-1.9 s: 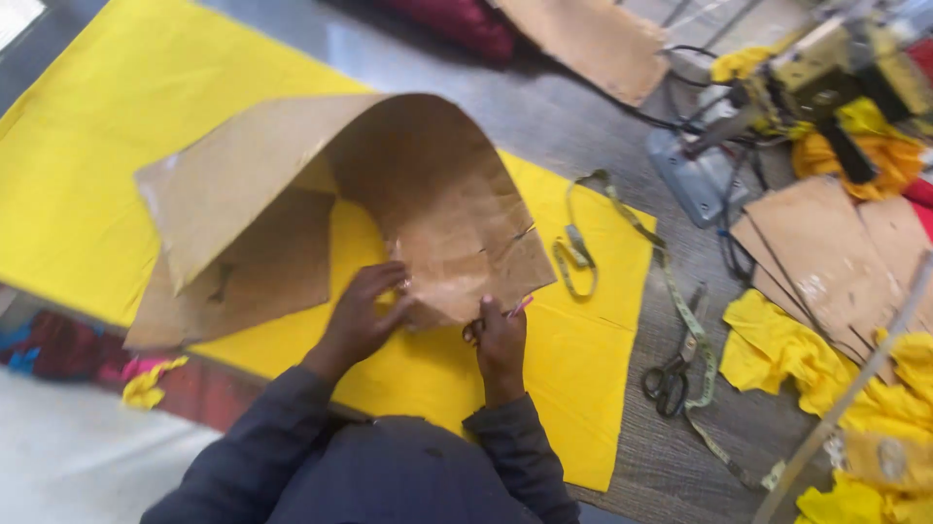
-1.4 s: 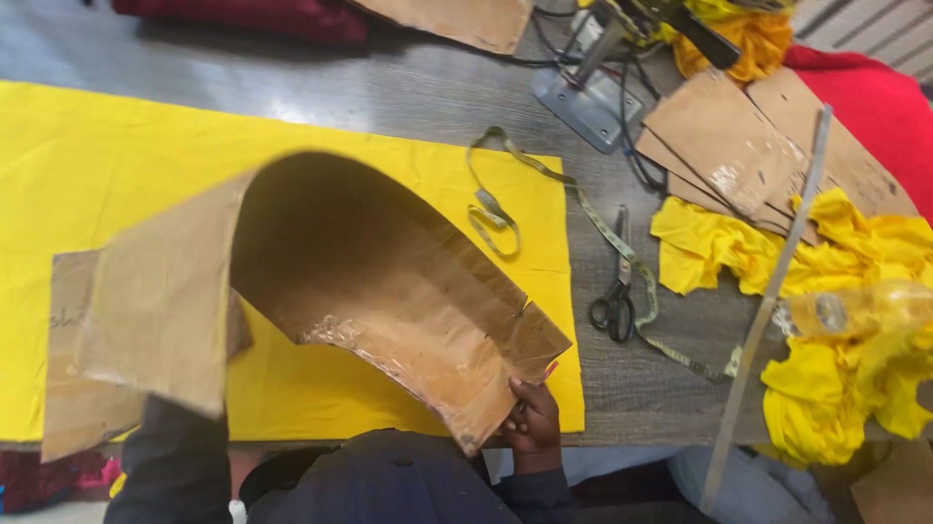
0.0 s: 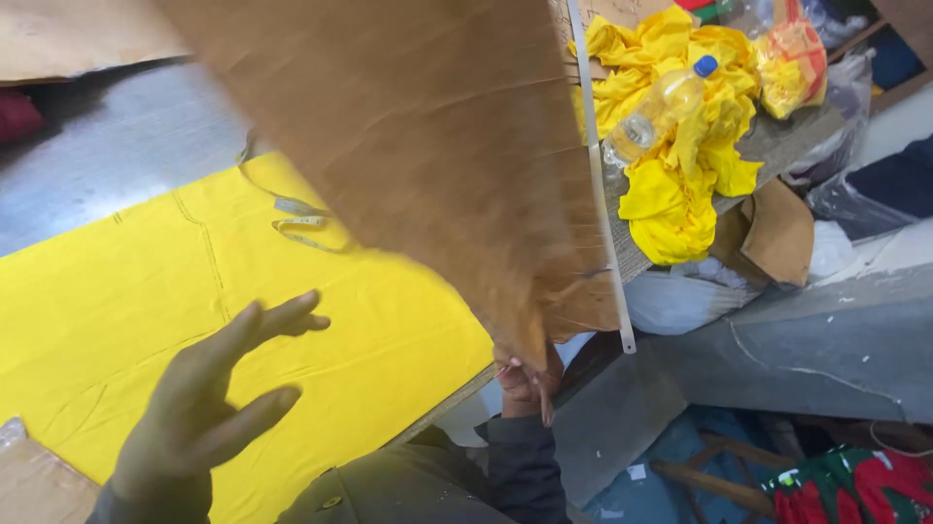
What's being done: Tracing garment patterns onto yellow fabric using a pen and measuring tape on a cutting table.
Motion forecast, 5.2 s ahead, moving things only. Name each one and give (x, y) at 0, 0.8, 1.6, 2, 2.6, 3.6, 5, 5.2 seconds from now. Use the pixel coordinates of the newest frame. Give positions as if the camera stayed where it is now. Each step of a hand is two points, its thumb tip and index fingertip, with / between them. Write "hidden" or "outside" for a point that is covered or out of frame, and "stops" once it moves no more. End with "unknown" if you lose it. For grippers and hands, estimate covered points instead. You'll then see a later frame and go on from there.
large cardboard bodice pattern: (423, 116) (636, 41) (519, 35) stops
small cardboard sleeve pattern marked shirts: (32, 488) (32, 488) outside outside outside (284, 195) (266, 182) (264, 180)
pale green measuring tape: (299, 211) (299, 211) (299, 211) (387, 183) (523, 187) (485, 182) stops
pink striped pen: (513, 367) (522, 197) (395, 274) (328, 234) (602, 261) (434, 230) (387, 168) (385, 169)
left hand: (289, 393)/(248, 305) (249, 423)/(230, 364) (98, 490)/(36, 509) (94, 481)/(2, 506) (58, 513)/(20, 499) (341, 274)/(350, 257) (256, 234)/(244, 217) (260, 234)/(239, 213)
right hand: (543, 345)/(545, 350) (550, 157)/(539, 165) (367, 278)/(352, 278) (332, 245)/(342, 242) (586, 244)/(573, 235) (412, 227)/(404, 242) (366, 184)/(371, 176) (364, 185)/(369, 177)

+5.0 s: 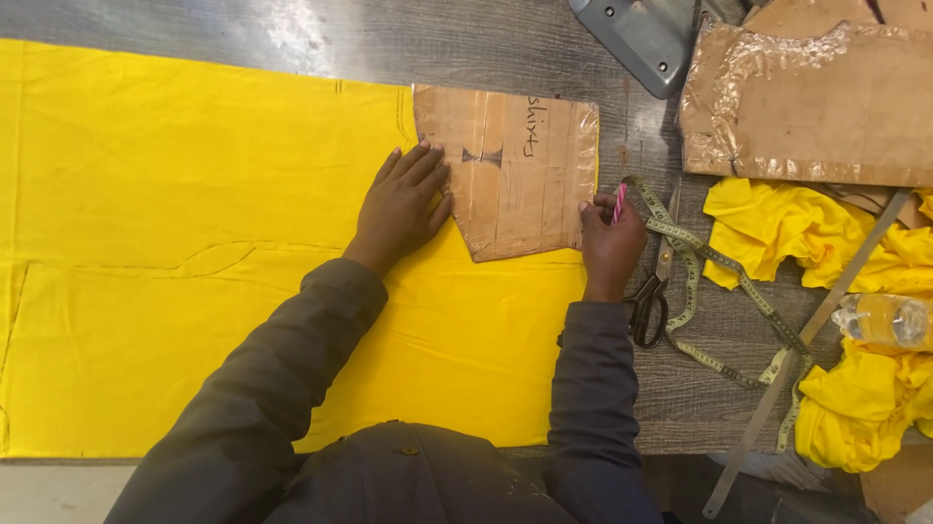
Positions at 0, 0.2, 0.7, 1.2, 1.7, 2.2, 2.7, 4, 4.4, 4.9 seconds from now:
pink striped pen: (618, 205) (615, 205) (613, 207) (614, 208) (610, 209) (608, 206) (601, 207) (438, 129) (437, 120) (429, 89)
left hand: (453, 198)/(451, 170) (457, 201)/(450, 164) (462, 204)/(447, 159) (454, 206)/(457, 192) (454, 203)/(455, 189) (465, 225)/(457, 195) (462, 214)/(458, 197) (485, 239)/(455, 191) (487, 236)/(456, 189) (484, 226)/(458, 189)
right hand: (584, 207)/(594, 201) (581, 207)/(592, 200) (579, 212)/(590, 199) (580, 214)/(589, 199) (578, 215)/(588, 201) (581, 212)/(589, 197) (572, 216)/(587, 197) (406, 139)/(404, 137) (403, 126)/(404, 128) (393, 99)/(390, 101)

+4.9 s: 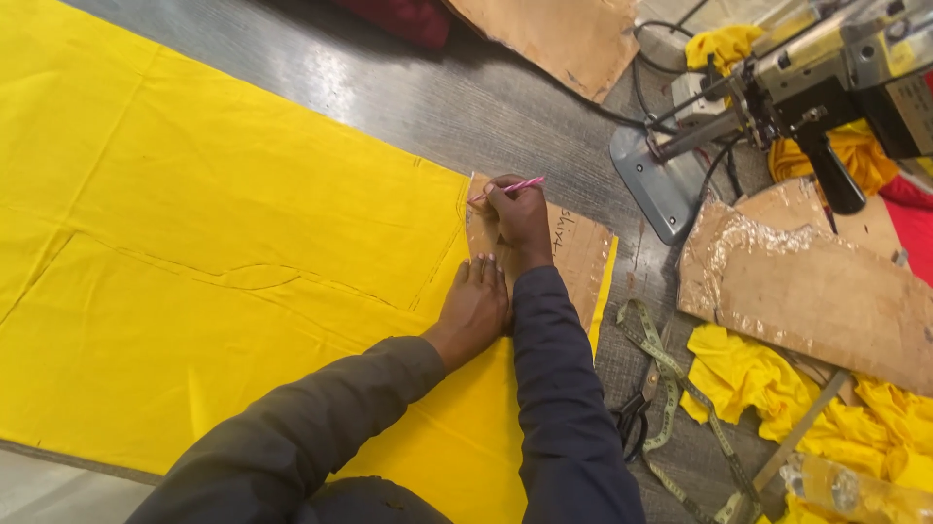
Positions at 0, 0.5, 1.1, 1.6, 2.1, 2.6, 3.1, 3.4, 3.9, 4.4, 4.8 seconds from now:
pink striped pen: (510, 189) (521, 175) (570, 243) (512, 248) (520, 276) (527, 317) (526, 347) (528, 361) (545, 358) (600, 358) (620, 368)
left hand: (515, 309)/(499, 270) (510, 301)/(502, 271) (497, 241)/(506, 234) (499, 234)/(486, 219) (499, 248)/(496, 214) (504, 274)/(504, 220) (499, 285)/(491, 249) (501, 309)/(489, 265) (497, 339)/(524, 277) (495, 336)/(521, 277) (494, 331)/(521, 271)
right hand: (480, 188)/(474, 188) (496, 171)/(488, 173) (553, 232)/(548, 241) (477, 242)/(476, 235) (488, 266)/(486, 261) (498, 307)/(493, 303) (498, 336)/(493, 333) (498, 348)/(494, 344) (520, 352)/(518, 349) (582, 346)/(577, 352) (600, 353)/(592, 360)

